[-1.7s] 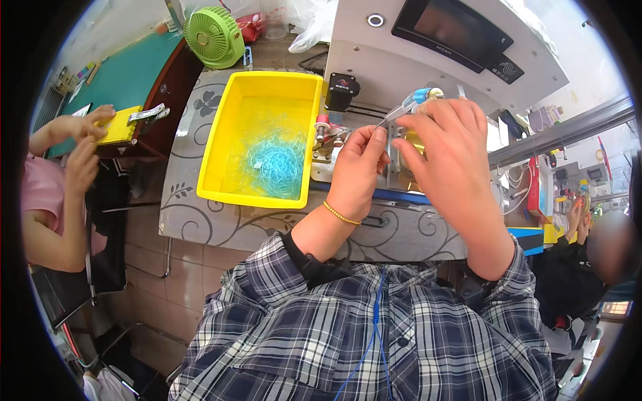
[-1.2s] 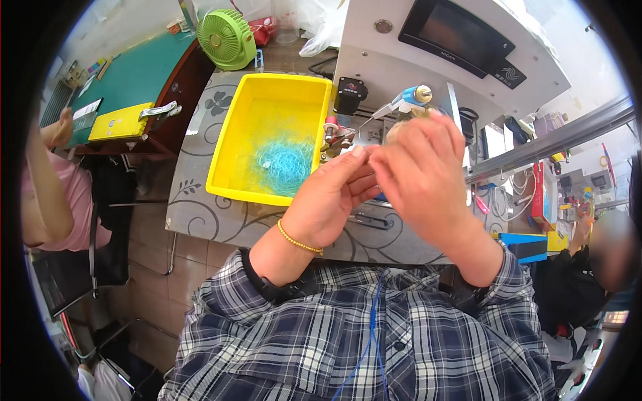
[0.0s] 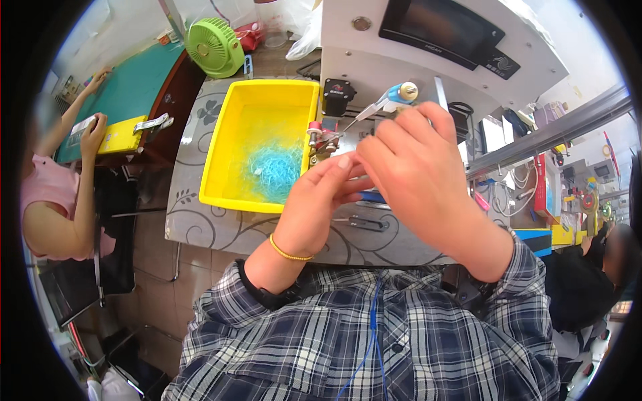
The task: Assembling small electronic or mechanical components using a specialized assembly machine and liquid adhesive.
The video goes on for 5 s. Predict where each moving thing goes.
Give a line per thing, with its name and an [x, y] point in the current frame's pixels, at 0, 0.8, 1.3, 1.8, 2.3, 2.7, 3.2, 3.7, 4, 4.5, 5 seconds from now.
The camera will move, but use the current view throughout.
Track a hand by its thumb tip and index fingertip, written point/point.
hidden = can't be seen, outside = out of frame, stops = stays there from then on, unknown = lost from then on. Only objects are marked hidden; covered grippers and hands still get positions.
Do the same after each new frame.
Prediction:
left hand: [345, 155]/[362, 153] [314, 153]/[314, 160] [296, 143]/[301, 133] [293, 150]/[300, 144] [284, 141]/[293, 137] [291, 144]/[297, 140] [307, 147]/[310, 134] [318, 143]/[319, 147] [325, 146]/[326, 146] [323, 154]/[319, 159] [321, 151]/[319, 159]
right hand: [373, 162]/[375, 155] [401, 240]/[402, 234] [400, 234]/[401, 227] [408, 239]/[406, 233] [401, 235]/[401, 230] [403, 232]/[402, 228] [407, 229]/[406, 227] [411, 223]/[409, 223] [416, 221]/[413, 223] [414, 226]/[412, 228] [414, 227]/[413, 229]

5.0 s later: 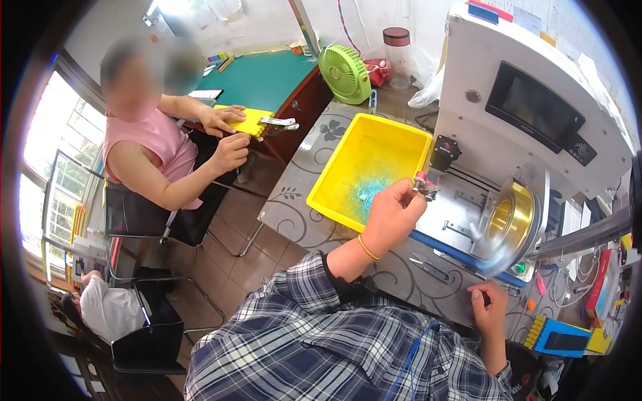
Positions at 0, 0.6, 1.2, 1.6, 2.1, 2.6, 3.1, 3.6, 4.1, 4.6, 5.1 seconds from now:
translucent white squeeze bottle with needle tip: hidden hidden hidden hidden hidden hidden hidden [567, 255] [493, 169] [526, 193] [609, 268]
left hand: [421, 198]/[417, 204] [422, 201]/[420, 206] [406, 191]/[408, 196] [409, 196]/[406, 203] [408, 194]/[407, 201] [411, 195]/[407, 202] [410, 194]/[409, 203] [414, 210]/[416, 208] [410, 216]/[412, 212] [412, 214]/[414, 213] [394, 203]/[397, 199]
right hand: [475, 290]/[473, 291] [473, 295]/[472, 295] [579, 267]/[585, 262] [562, 255]/[568, 253] [580, 248]/[588, 248] [579, 249]/[587, 248] [588, 251]/[594, 250] [578, 273]/[590, 245] [498, 187]/[511, 165] [530, 211]/[546, 189] [615, 269]/[617, 265]

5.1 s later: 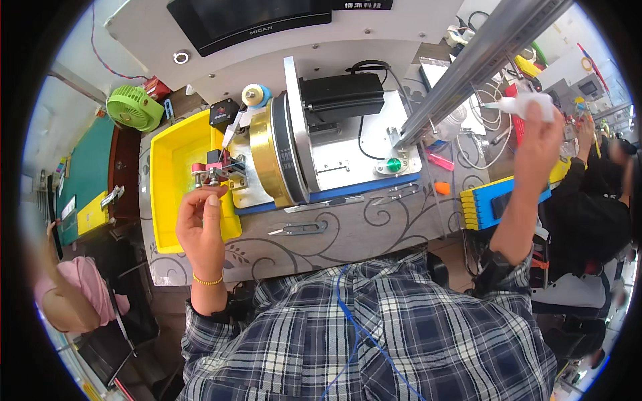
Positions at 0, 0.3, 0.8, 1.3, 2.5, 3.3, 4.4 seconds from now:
small dark metal thread snips: [300, 230] [300, 230] [303, 228] [307, 234] [248, 163] [306, 220] [306, 220]
left hand: [213, 198]/[215, 193] [216, 193]/[217, 187] [227, 167]/[224, 160] [265, 143]/[265, 140] [243, 123]/[248, 123] [190, 182]/[185, 183] [221, 192]/[196, 160]
right hand: [536, 102]/[536, 97] [529, 144]/[527, 126] [316, 230]/[313, 215] [315, 238]/[314, 227] [262, 172]/[280, 165] [253, 156]/[250, 140] [260, 157]/[249, 141]

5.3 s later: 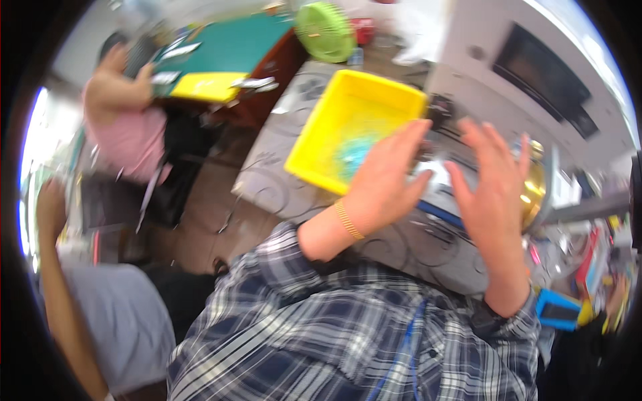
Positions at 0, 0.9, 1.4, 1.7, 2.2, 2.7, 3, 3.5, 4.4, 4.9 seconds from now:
left hand: [425, 174]/[425, 123] [425, 174]/[430, 124] [566, 247]/[571, 221] [569, 231]/[565, 227] [557, 239]/[552, 240] [548, 251]/[542, 252] [520, 316]/[536, 300] [518, 310]/[545, 299] [512, 313]/[539, 304] [467, 313]/[499, 266]
right hand: [457, 167]/[463, 142] [474, 200]/[478, 198] [583, 235]/[581, 228] [579, 228]/[576, 221] [606, 216]/[602, 214] [604, 226]/[600, 217] unknown

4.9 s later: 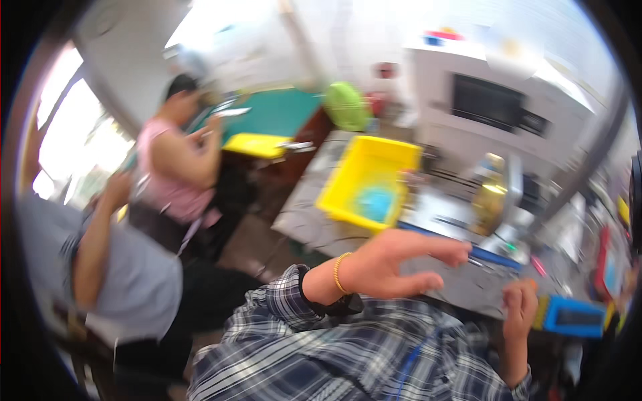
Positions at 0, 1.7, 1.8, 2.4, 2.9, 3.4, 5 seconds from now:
right hand: [511, 289]/[505, 297] [467, 277]/[465, 289] [467, 279]/[466, 290] [470, 278]/[469, 288] [471, 280]/[471, 291] [472, 282]/[470, 293] [464, 284]/[463, 289]

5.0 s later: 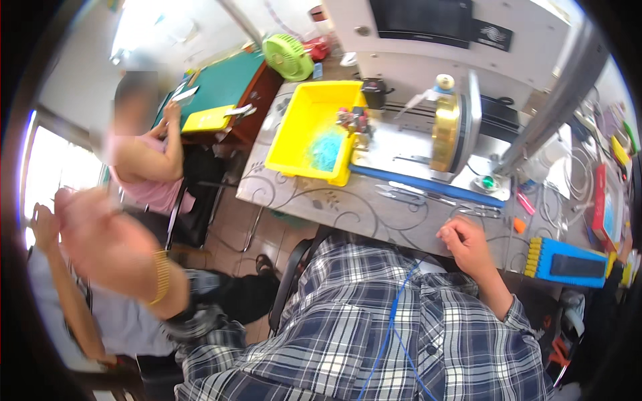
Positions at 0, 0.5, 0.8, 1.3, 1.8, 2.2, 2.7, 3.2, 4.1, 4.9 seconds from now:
left hand: [106, 201]/[105, 192] [489, 267]/[506, 260] [525, 279]/[554, 260] [532, 279]/[559, 263] [528, 279]/[554, 264] [531, 276]/[557, 256] [575, 241]/[592, 206] [555, 171]/[552, 177] [534, 171]/[533, 169] [453, 214]/[449, 219]
right hand: [443, 231]/[442, 236] [537, 280]/[538, 280] [568, 294]/[569, 294] [571, 288]/[571, 290] [581, 302]/[576, 303] [546, 394]/[542, 399] [604, 232]/[597, 230] [583, 165]/[574, 165] [552, 164]/[555, 161] [541, 184]/[536, 180]

